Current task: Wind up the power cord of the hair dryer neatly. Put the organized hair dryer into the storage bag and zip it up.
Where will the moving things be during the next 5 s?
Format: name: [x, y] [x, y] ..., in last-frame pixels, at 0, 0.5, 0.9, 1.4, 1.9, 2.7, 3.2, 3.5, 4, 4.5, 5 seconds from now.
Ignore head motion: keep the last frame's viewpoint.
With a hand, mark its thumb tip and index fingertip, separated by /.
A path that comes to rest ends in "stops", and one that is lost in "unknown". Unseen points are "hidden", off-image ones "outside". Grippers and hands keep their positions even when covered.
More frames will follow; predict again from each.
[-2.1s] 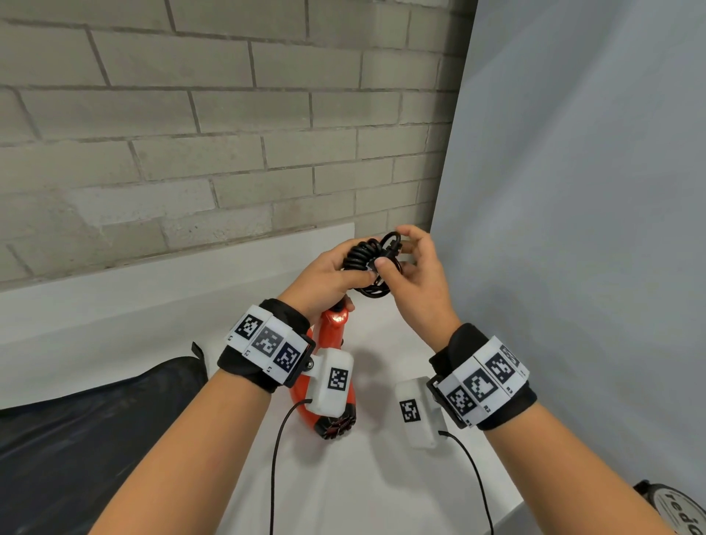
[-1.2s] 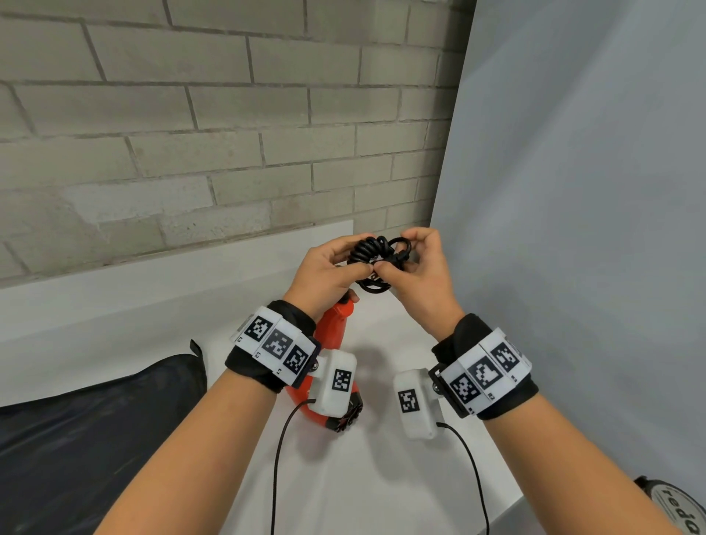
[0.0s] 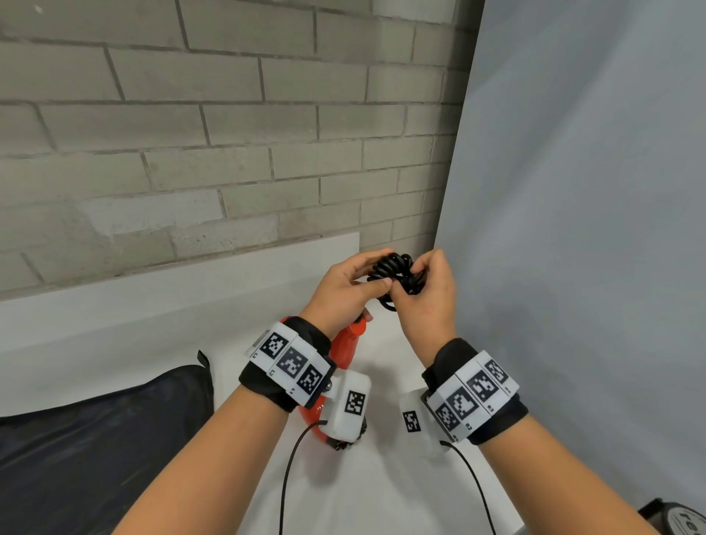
red hair dryer: [336, 370] [332, 369] [335, 369] [328, 366] [331, 365] [387, 356] [384, 358] [383, 357] [369, 361] [385, 354] [385, 354]
black zippered storage bag: [88, 454] [88, 454] [88, 454] [88, 454] [88, 454] [88, 454] [88, 454] [88, 454] [88, 454] [66, 496] [44, 441]
left hand: [388, 279]/[395, 245] [381, 275]/[389, 247] [400, 275]/[406, 253] [366, 254]/[373, 246] [370, 258]/[377, 245] [306, 329]/[310, 338] [298, 341]/[287, 342] [281, 354]/[285, 349] [265, 379]/[256, 366] [136, 425]/[151, 380] [202, 366]/[203, 376]
right hand: [393, 278]/[413, 270] [386, 286]/[408, 273] [384, 281]/[404, 276] [358, 373]/[367, 340] [320, 410]/[332, 370] [411, 398]/[402, 344] [394, 397]/[386, 345] [390, 396]/[382, 342] [369, 388]/[367, 342] [192, 403]/[194, 375] [236, 337]/[217, 342]

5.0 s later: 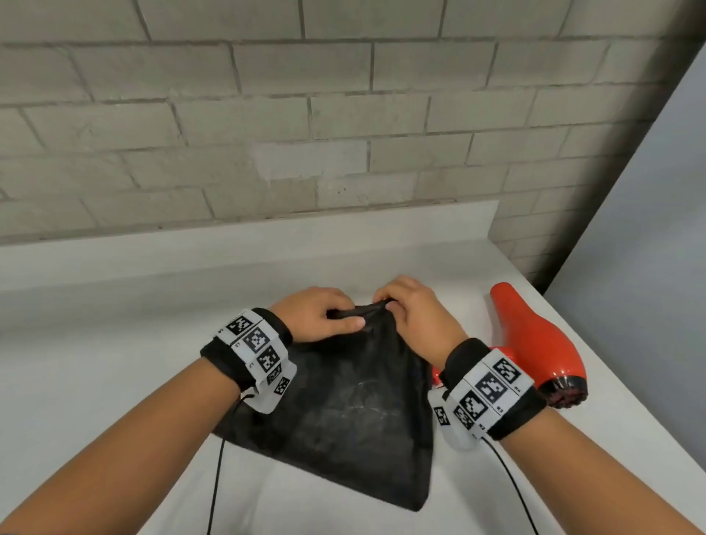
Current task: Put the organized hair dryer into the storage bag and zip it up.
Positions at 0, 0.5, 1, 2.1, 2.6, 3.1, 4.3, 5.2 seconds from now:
red hair dryer: [536, 346] [536, 346] [536, 346] [536, 346] [536, 346] [536, 346] [537, 333] [578, 263]
black zippered storage bag: [342, 397] [453, 417] [487, 438] [488, 467] [472, 469] [460, 486] [381, 424] [456, 442]
left hand: [366, 323]/[357, 330] [378, 315]/[388, 316] [374, 351]/[386, 321] [373, 426]/[360, 359] [344, 445]/[339, 397] [354, 445]/[369, 392] [288, 373]/[314, 337] [343, 402]/[370, 353]
right hand: [393, 300]/[374, 301] [455, 360]/[440, 376] [488, 362]/[462, 367] [486, 378]/[506, 393] [482, 458]/[500, 415] [481, 467]/[485, 425] [485, 342]/[490, 353] [516, 291]/[513, 284]

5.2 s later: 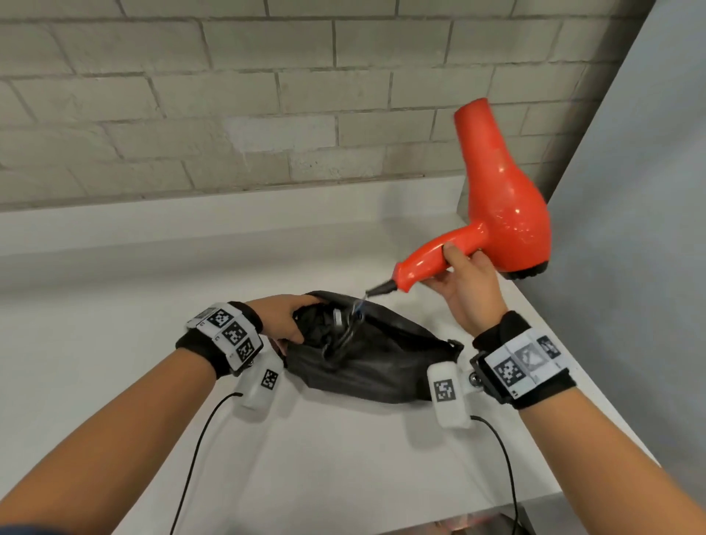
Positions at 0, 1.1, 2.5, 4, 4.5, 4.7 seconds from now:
red hair dryer: [493, 215] [383, 268] [417, 304] hidden hidden hidden
black zippered storage bag: [366, 351] [371, 314] [392, 319] [371, 289] [341, 285] [340, 283]
left hand: [299, 343]/[327, 305] [305, 246]/[333, 225] [387, 289]/[399, 267] [309, 226]/[322, 204] [313, 224]/[315, 211] [309, 227]/[309, 210]
right hand: [444, 243]/[444, 238] [421, 315]/[408, 285] [421, 326]/[417, 305] [426, 250]/[427, 255] [363, 231]/[361, 227] [376, 231]/[362, 224]

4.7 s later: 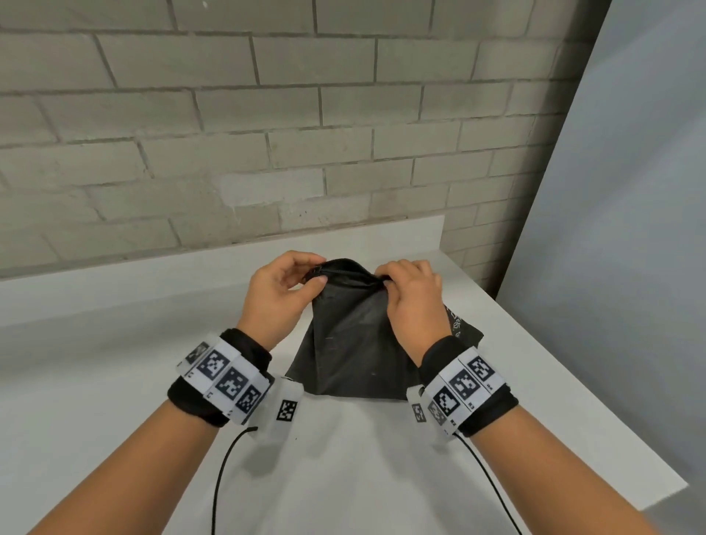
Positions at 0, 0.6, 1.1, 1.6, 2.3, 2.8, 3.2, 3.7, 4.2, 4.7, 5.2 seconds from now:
black zippered storage bag: [359, 333] [366, 342] [364, 345] [364, 348] [369, 343] [371, 349] [375, 342] [389, 332] [417, 278] [405, 277] [395, 286]
left hand: [322, 279]/[324, 263] [352, 300]/[349, 286] [356, 300]/[359, 293] [347, 288]/[353, 283] [299, 280]/[315, 283] [318, 314]/[334, 306] [317, 327]/[318, 275] [307, 309]/[332, 285] [352, 279]/[374, 260] [347, 264]/[350, 246] [347, 275]/[346, 267]
right hand: [388, 277]/[372, 272] [355, 296]/[352, 293] [370, 289]/[371, 294] [370, 277]/[369, 293] [443, 279]/[444, 284] [501, 300]/[502, 306] [494, 298]/[477, 299] [496, 281]/[482, 284] [498, 244]/[490, 250] [458, 241]/[445, 240] [438, 261]/[432, 254]

